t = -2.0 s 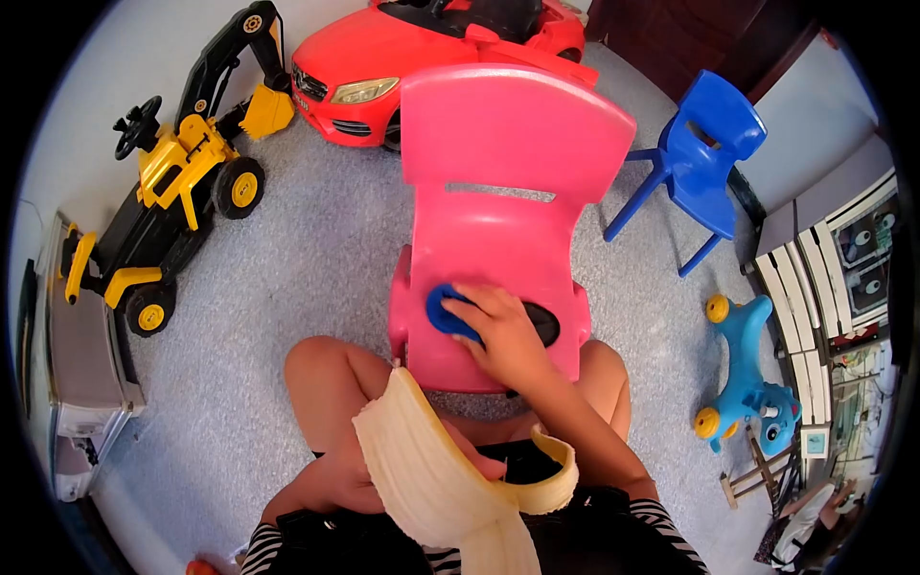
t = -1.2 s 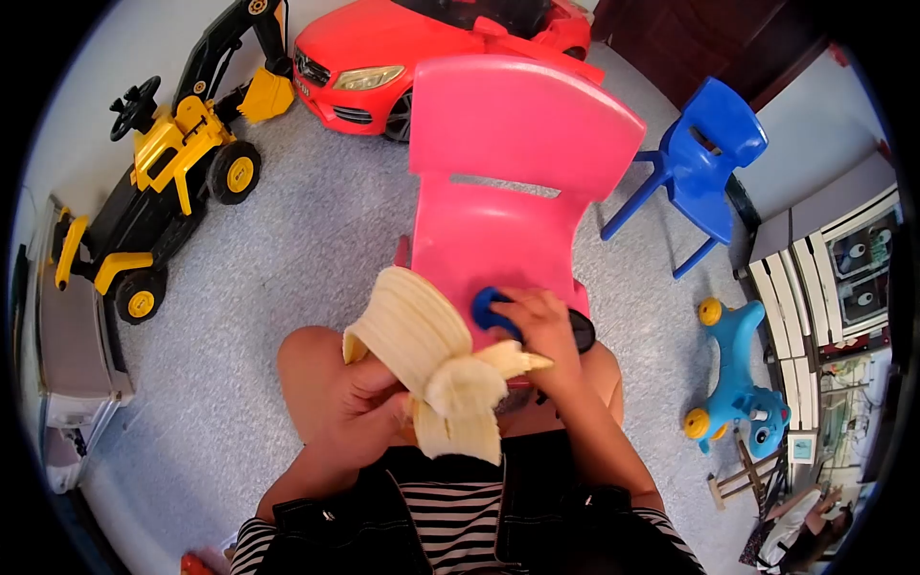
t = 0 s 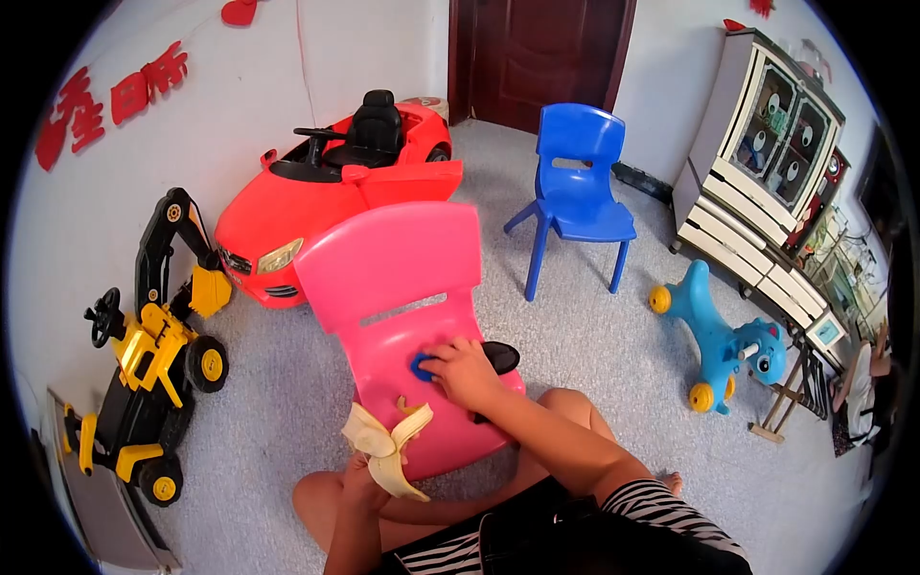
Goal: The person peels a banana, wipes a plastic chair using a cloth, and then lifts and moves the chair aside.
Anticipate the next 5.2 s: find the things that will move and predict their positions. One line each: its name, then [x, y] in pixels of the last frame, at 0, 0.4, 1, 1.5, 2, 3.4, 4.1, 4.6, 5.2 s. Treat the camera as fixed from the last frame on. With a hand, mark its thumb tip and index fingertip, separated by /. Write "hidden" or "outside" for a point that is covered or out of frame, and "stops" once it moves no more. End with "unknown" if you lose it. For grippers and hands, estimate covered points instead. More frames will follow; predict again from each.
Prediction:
peeled banana: [385, 448] [425, 447] [417, 442] [418, 443] [428, 437] [393, 436] [395, 435] [389, 430] [380, 437]
blue and black cleaning cloth: [459, 364] [470, 347] [475, 384] [463, 381] [448, 345] [437, 344] [437, 342] [454, 381] [453, 391]
left hand: [382, 447]/[391, 427] [401, 457]/[406, 442] [402, 453]/[410, 439] [403, 452]/[408, 434] [400, 451]/[407, 437] [406, 455]/[414, 444] [407, 455]/[414, 441] [409, 452]/[413, 432] [406, 448]/[406, 428]
right hand: [440, 376]/[426, 364] [450, 358]/[437, 342] [453, 396]/[439, 383] [445, 399]/[431, 386] [424, 357]/[414, 345] [417, 361]/[405, 344] [416, 355]/[405, 339] [432, 399]/[417, 384] [436, 407]/[419, 391]

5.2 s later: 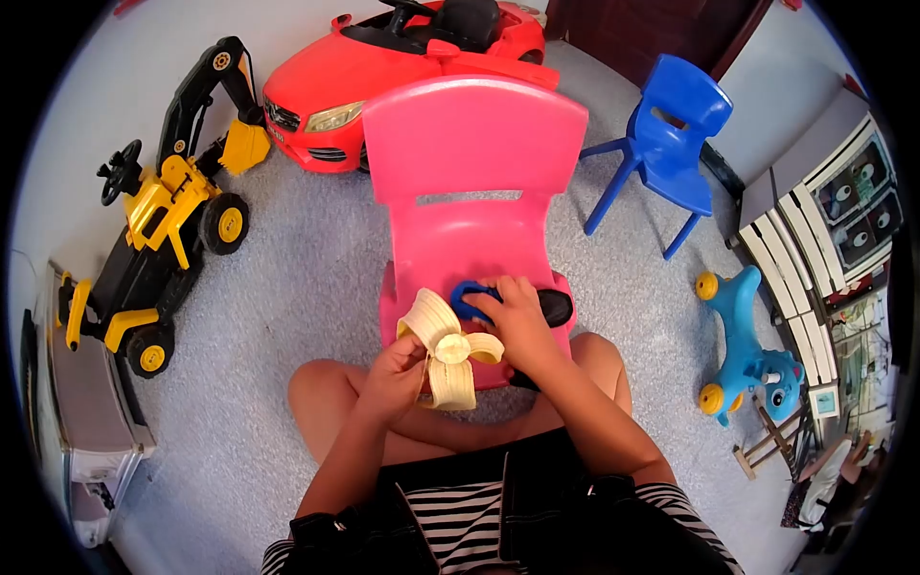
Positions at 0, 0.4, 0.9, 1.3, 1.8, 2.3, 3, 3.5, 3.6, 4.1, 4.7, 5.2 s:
peeled banana: [448, 349] [453, 355] [459, 448] [473, 493] [234, 433] [194, 564] [215, 571] hidden hidden hidden hidden hidden
blue and black cleaning cloth: [506, 305] [496, 257] [501, 286] [498, 286] [502, 287] [501, 286] [515, 250] [593, 324] [594, 339] [606, 296] [576, 335] [567, 291]
pink plastic chair: [471, 227] [471, 227] [471, 227] [471, 227] [471, 227] [471, 227] [473, 225] [558, 229] [566, 236] [576, 244] [569, 260] [571, 258]
left hand: [437, 357]/[444, 333] [435, 365]/[442, 358] [377, 470]/[410, 434] [341, 537]/[385, 512] [215, 444]/[224, 444] [191, 563]/[197, 563] [429, 282]/[402, 254] [512, 266]/[499, 228] [518, 269]/[509, 230] [520, 277]/[512, 232] [493, 293]/[490, 249] [494, 289]/[492, 247]
right hand: [480, 318]/[469, 294] [467, 263]/[462, 242] [474, 293]/[468, 271] [474, 293]/[469, 272] [476, 293]/[469, 270] [477, 295]/[469, 271] [489, 253]/[483, 232] [569, 318]/[572, 296] [568, 333]/[575, 310] [584, 282]/[586, 265] [543, 333]/[550, 315] [535, 287]/[543, 271]

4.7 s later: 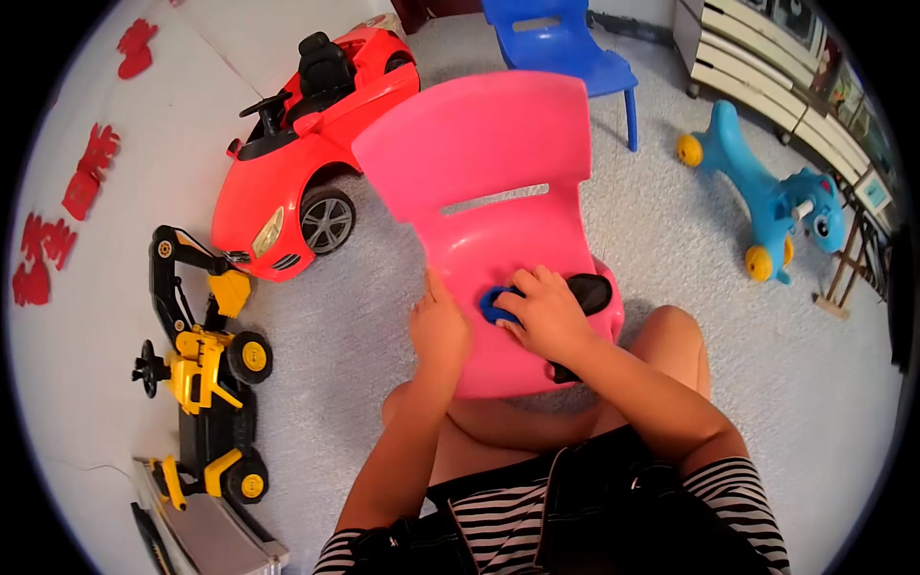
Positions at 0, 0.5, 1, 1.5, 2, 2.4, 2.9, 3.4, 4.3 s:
blue and black cleaning cloth: [539, 302] [511, 264] [483, 248] [511, 320] [497, 279] [519, 274] [526, 309] [498, 239] [527, 251]
left hand: [450, 304]/[425, 269] [448, 301]/[424, 267] [439, 307]/[415, 272] [430, 298]/[428, 285] [427, 300]/[430, 287] [429, 299]/[430, 287] [431, 297]/[432, 289] stops
right hand: [505, 318]/[499, 299] [479, 278]/[475, 260] [449, 258]/[446, 239] [477, 337]/[473, 320] [466, 292]/[465, 275] [482, 285]/[485, 269] [494, 323]/[494, 307] [462, 246]/[464, 228] [493, 260]/[497, 246]

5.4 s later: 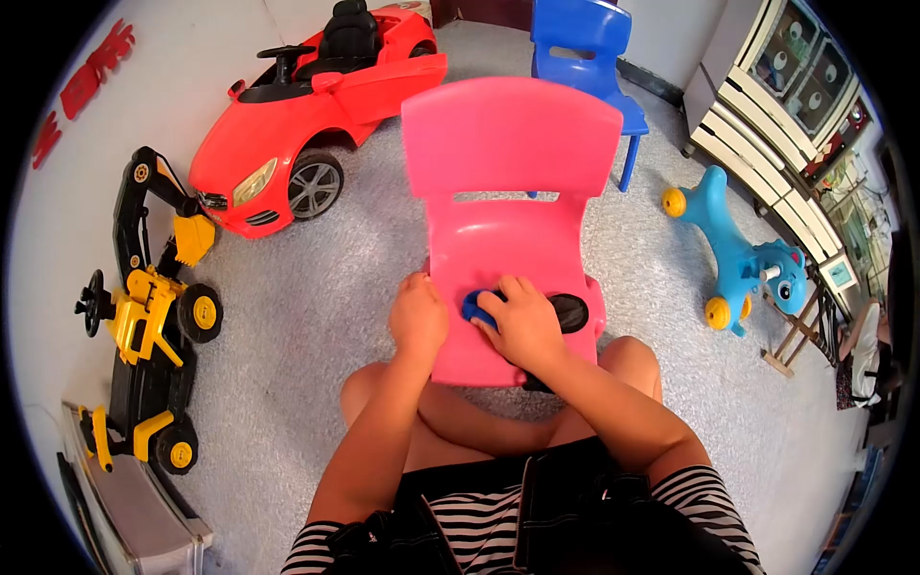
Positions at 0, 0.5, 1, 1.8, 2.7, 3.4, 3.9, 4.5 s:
blue and black cleaning cloth: [519, 310] [499, 273] [543, 244] [575, 242] [543, 280] [523, 277] [498, 243] [492, 283]
right hand: [479, 316]/[485, 299] [465, 278]/[470, 261] [504, 242]/[514, 226] [546, 242]/[554, 232] [511, 286]/[519, 272] [488, 283]/[496, 268] [462, 244]/[470, 229] [458, 287]/[462, 269]

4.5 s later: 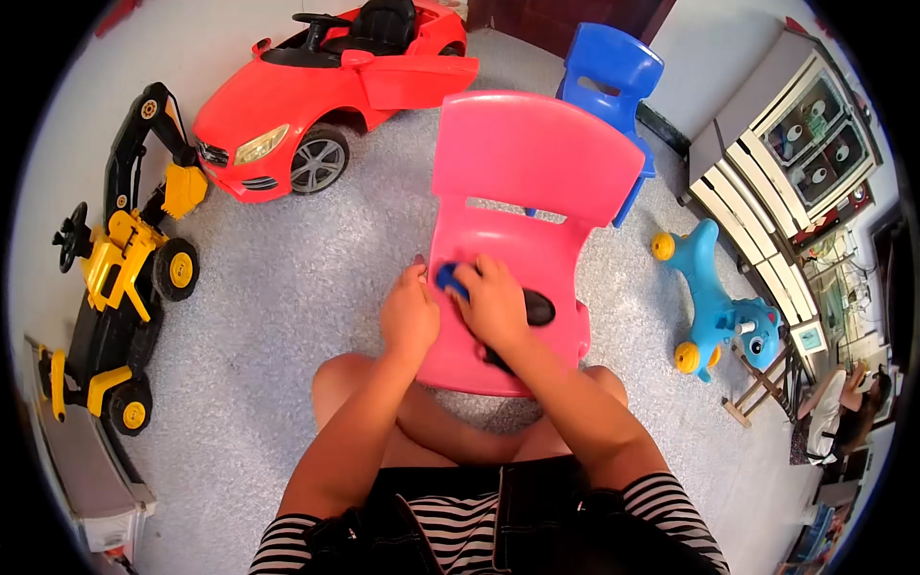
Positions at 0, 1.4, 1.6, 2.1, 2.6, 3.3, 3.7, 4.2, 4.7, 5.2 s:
blue and black cleaning cloth: [489, 293] [564, 344] [565, 290] [535, 347] [509, 276] [486, 264] [492, 336] [491, 295] [548, 292] [547, 291]
left hand: [422, 280]/[420, 269] [422, 280]/[420, 270] [421, 279]/[420, 270] [422, 279]/[419, 269] [421, 281]/[419, 272] [421, 281]/[419, 271] [422, 279]/[421, 270] [421, 279]/[420, 269] [423, 277]/[411, 264] [414, 211]/[415, 197]
right hand: [454, 291]/[461, 274] [540, 331]/[551, 322] [540, 275]/[552, 266] [506, 344]/[514, 330] [471, 269]/[483, 253] [450, 256]/[461, 239] [452, 348]/[464, 331] [455, 293]/[466, 277] [512, 279]/[527, 269] [512, 280]/[528, 272]

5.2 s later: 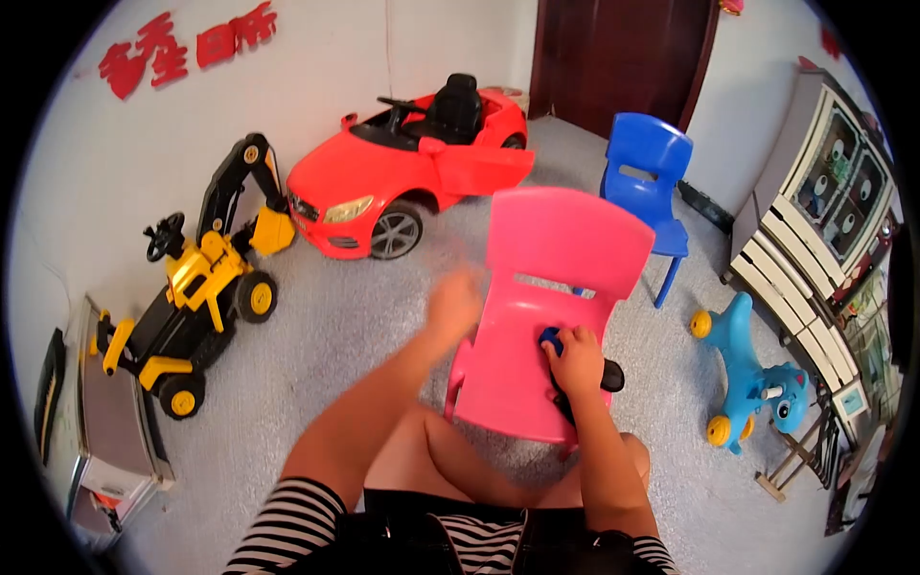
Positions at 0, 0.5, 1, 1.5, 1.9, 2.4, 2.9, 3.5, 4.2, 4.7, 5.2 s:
blue and black cleaning cloth: [576, 356] [590, 360] [576, 400] [583, 355] [569, 400] [567, 373] [573, 337] [567, 350] [565, 376] [568, 380] [606, 344]
left hand: [469, 281]/[471, 270] [520, 355]/[517, 336] stops
right hand: [546, 346]/[561, 339] [563, 350]/[576, 342] [550, 398]/[561, 391] [558, 346]/[569, 340] [546, 393]/[554, 383] [538, 369]/[548, 357] [546, 327]/[557, 316] [540, 337]/[548, 326] [535, 368]/[544, 354] [542, 377]/[552, 365] [587, 332]/[597, 326]

